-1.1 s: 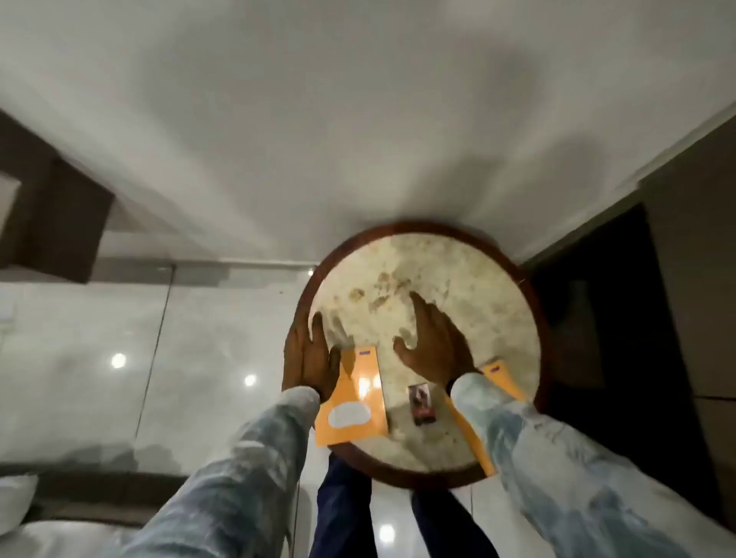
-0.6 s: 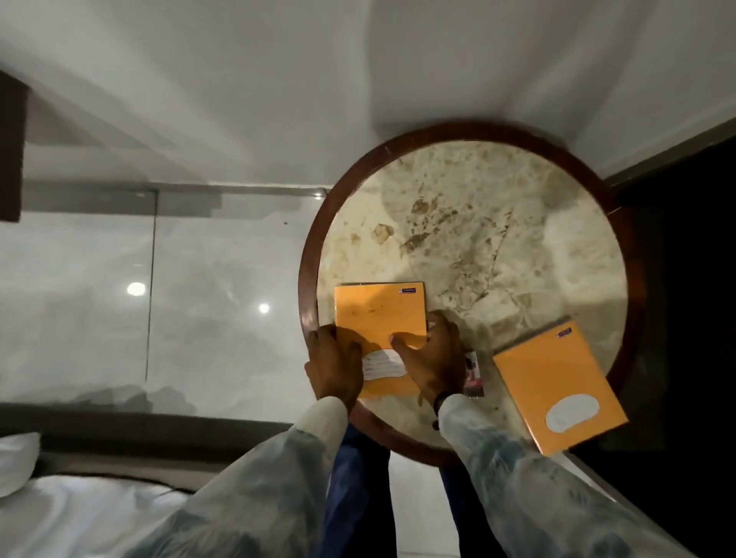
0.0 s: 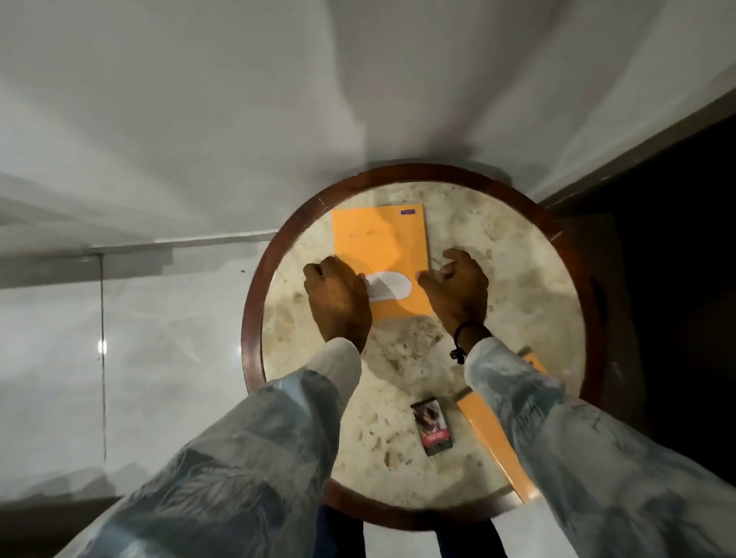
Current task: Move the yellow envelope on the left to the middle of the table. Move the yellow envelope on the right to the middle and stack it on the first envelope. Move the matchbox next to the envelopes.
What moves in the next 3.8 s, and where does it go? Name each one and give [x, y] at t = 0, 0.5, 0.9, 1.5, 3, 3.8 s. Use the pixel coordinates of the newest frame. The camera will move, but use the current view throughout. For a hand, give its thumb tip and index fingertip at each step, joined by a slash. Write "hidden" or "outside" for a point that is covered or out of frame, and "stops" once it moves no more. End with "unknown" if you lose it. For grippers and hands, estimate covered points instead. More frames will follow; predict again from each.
yellow envelope with white label: [381, 262] [396, 268] [396, 268] hidden hidden hidden
yellow envelope with white label: [517, 428] [525, 425] [530, 391] [385, 257] stops
small black and red matchbox: [432, 426] [432, 426] [432, 426] [432, 426] [432, 426] [468, 245]
left hand: [360, 275]/[341, 268] [509, 448]/[483, 447] [497, 389]/[487, 391] [363, 261]/[336, 250] [397, 256]/[379, 217] [401, 269]/[386, 228]
right hand: [416, 276]/[438, 259] [540, 433]/[568, 399] [537, 389]/[545, 390] [415, 264]/[429, 264] [425, 302]/[448, 288] [458, 248]/[480, 227]

